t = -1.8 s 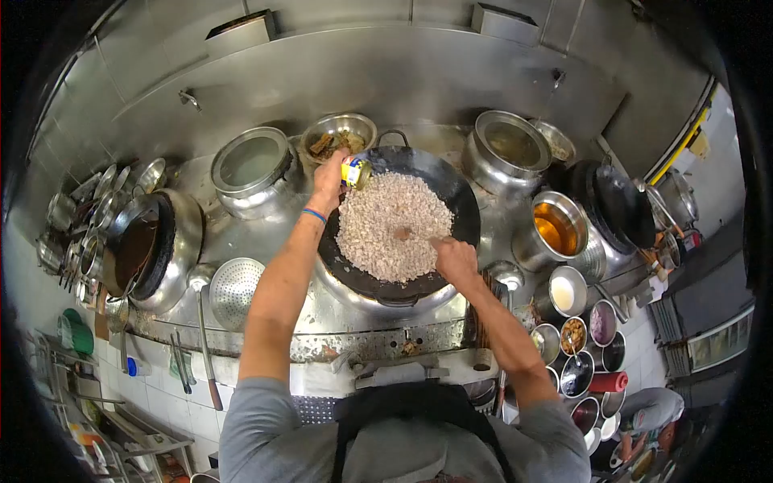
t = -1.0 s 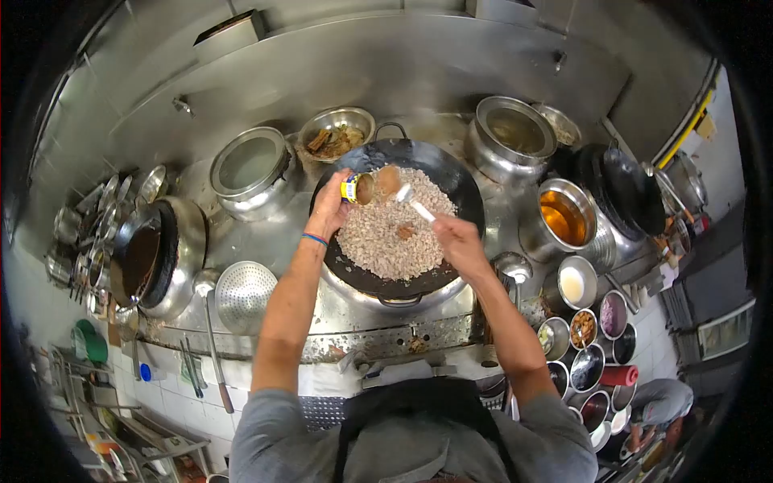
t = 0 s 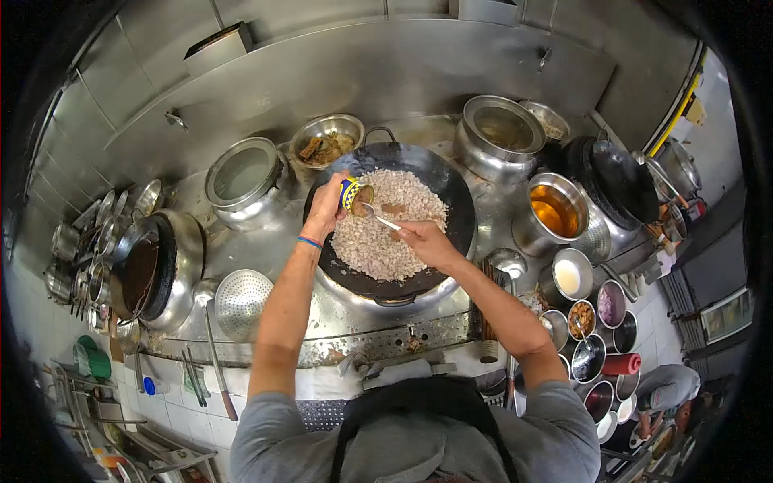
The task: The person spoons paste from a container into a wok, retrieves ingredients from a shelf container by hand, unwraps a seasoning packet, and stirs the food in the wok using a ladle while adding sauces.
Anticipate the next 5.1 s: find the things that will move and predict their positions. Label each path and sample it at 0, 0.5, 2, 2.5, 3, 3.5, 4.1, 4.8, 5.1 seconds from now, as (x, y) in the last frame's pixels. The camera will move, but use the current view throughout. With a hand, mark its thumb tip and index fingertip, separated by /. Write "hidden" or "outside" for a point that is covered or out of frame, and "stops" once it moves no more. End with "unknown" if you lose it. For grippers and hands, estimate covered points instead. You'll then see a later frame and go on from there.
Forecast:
yellow and blue paste can: (355, 196) (317, 194) (324, 197) (329, 190) (315, 202) (352, 199) (315, 195) (362, 207) (333, 194)
metal spoon: (378, 217) (403, 228) (352, 200) (384, 204) (393, 186) (372, 218) (409, 234) (384, 218) (393, 215)
left hand: (343, 169)/(348, 188) (298, 176)/(318, 177) (308, 176)/(320, 194) (312, 171)/(320, 187) (295, 179)/(313, 180) (344, 176)/(349, 176) (296, 187)/(314, 185) (351, 181)/(359, 181) (311, 175)/(324, 172)
right hand: (398, 233)/(390, 227) (433, 240)/(421, 227) (390, 220)/(372, 205) (408, 220)/(401, 211) (429, 218)/(414, 199) (382, 230)/(373, 220) (439, 244)/(423, 233) (388, 229)/(386, 215) (417, 234)/(406, 230)

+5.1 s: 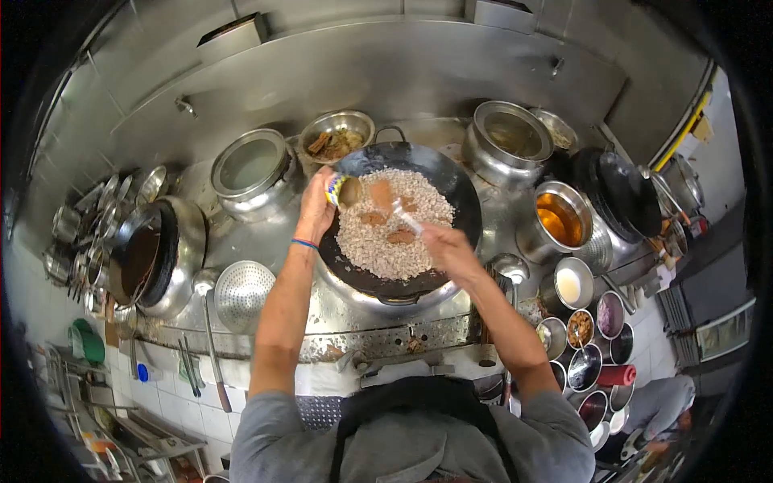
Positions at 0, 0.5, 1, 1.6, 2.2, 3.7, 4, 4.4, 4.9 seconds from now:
yellow and blue paste can: (342, 190) (336, 193) (363, 201) (364, 203) (326, 185) (322, 192) (324, 195) (360, 197) (316, 161)
metal spoon: (402, 214) (441, 218) (381, 208) (384, 234) (436, 232) (420, 203) (410, 216) (388, 213) (450, 190)
left hand: (321, 169)/(334, 167) (316, 183)/(333, 185) (355, 179)/(371, 180) (354, 178)/(369, 178) (299, 179)/(328, 177) (307, 169)/(330, 179) (305, 178)/(330, 185) (354, 172)/(363, 179) (293, 141)/(308, 146)
right hand: (425, 234)/(414, 230) (465, 241)/(452, 221) (409, 234)/(397, 214) (400, 251)/(389, 237) (456, 251)/(444, 233) (438, 238)/(428, 219) (450, 246)/(433, 228) (412, 225)/(401, 212) (456, 232)/(446, 210)

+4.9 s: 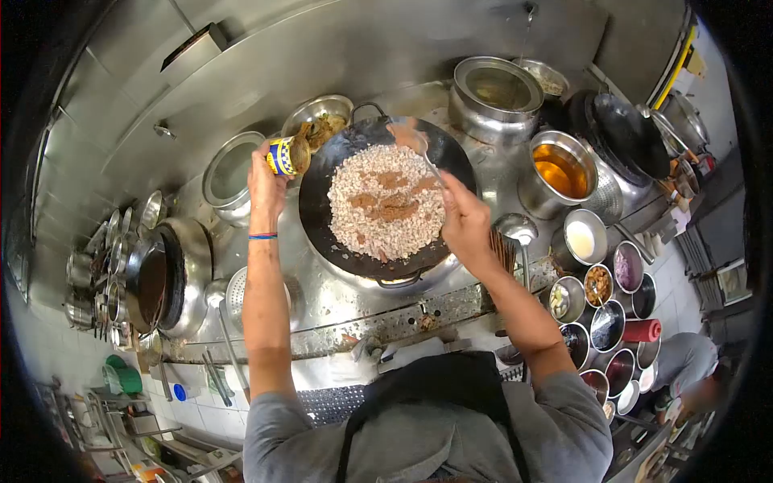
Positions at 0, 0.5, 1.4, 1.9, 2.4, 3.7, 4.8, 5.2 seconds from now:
yellow and blue paste can: (287, 156) (283, 213) (325, 231) (302, 225) (330, 232) (271, 273) (292, 322) (284, 318)
metal spoon: (428, 159) (412, 200) (351, 242) (373, 224) (357, 239) (461, 222) (464, 214) (425, 246)
left hand: (260, 143)/(277, 143) (253, 203)/(277, 203) (300, 212)/(323, 206) (276, 207)/(300, 201) (311, 205)/(331, 211) (244, 279)/(254, 263) (269, 313)/(290, 295) (272, 312)/(292, 298)
right hand: (442, 202)/(426, 181) (449, 211)/(431, 196) (390, 253)/(374, 246) (421, 238)/(404, 225) (379, 248)/(369, 244) (474, 249)/(474, 248) (481, 242)/(480, 237) (443, 276)/(439, 277)

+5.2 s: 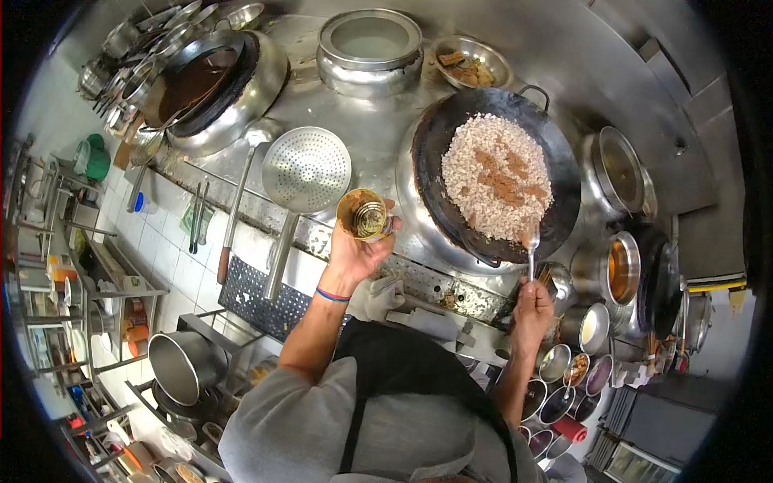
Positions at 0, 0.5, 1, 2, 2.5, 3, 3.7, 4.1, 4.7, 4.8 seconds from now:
yellow and blue paste can: (364, 215) (274, 278) (238, 406) (202, 399) (195, 391) (185, 376) (195, 397) (208, 459) (212, 473) (212, 475)
metal spoon: (531, 249) (443, 261) (373, 298) (368, 73) (377, 51) hidden hidden hidden hidden hidden
left hand: (355, 200)/(389, 201) (248, 268)/(279, 261) (221, 411)/(232, 397) (194, 402)/(199, 392) (185, 395)/(191, 384) (174, 377)/(178, 368) (189, 405)/(192, 393) (210, 470)/(208, 459) (215, 480)/(209, 473) (215, 481)/(209, 474)
right hand: (528, 284)/(521, 280) (456, 295)/(453, 285) (397, 324)/(381, 313) (374, 67)/(381, 69) (382, 59)/(386, 56) (392, 61)/(398, 62) (358, 36)/(361, 33) (182, 255)/(180, 253) (143, 465)/(141, 462) (147, 462)/(145, 460)

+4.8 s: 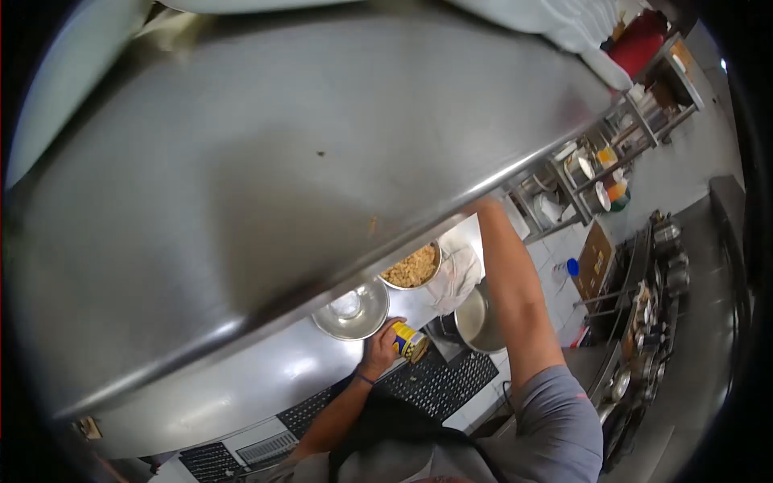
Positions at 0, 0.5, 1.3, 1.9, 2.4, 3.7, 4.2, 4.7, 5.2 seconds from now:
yellow and blue paste can: (408, 342) (404, 345) (472, 456) outside outside outside outside outside hidden
left hand: (392, 328)/(403, 321) (435, 325)/(454, 329) outside outside outside outside outside outside unknown
right hand: (456, 161)/(457, 156) (500, 392)/(495, 392) outside outside unknown

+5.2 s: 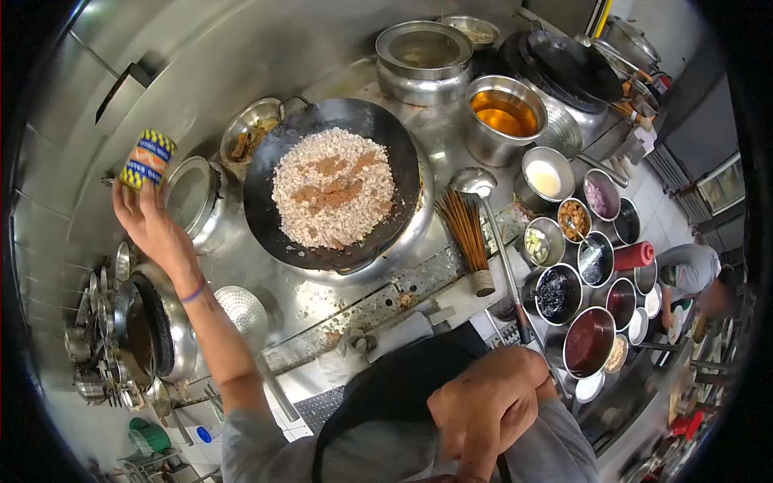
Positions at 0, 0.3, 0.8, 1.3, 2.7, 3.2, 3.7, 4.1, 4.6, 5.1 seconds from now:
yellow and blue paste can: (147, 161) (193, 105) (248, 142) stops
long metal ladle: (473, 182) (473, 182) (472, 184) (426, 119) (315, 129) (325, 175) (350, 188) (293, 122) (359, 187) (368, 221)
black wok with diced meat: (332, 185) (332, 185) (332, 186) (332, 191) (326, 196) (323, 198) (319, 201) (320, 200) (316, 203) (311, 202)
left hand: (141, 182)/(122, 177) (173, 119)/(149, 119) (371, 258)/(367, 257) (365, 258)/(360, 273) (364, 258)/(358, 271) (367, 260)/(362, 270) (368, 261)/(364, 271) (366, 258)/(362, 268) (372, 258)/(366, 266) (309, 351)/(308, 343)
right hand: (490, 466)/outside (480, 364)/(462, 347) (510, 308)/(520, 283) (486, 273)/(486, 254) (420, 202)/(409, 177) (409, 190)/(389, 171) (395, 222)/(381, 230) (421, 216)/(395, 183) (463, 252)/(437, 227) (490, 272)/(464, 249)

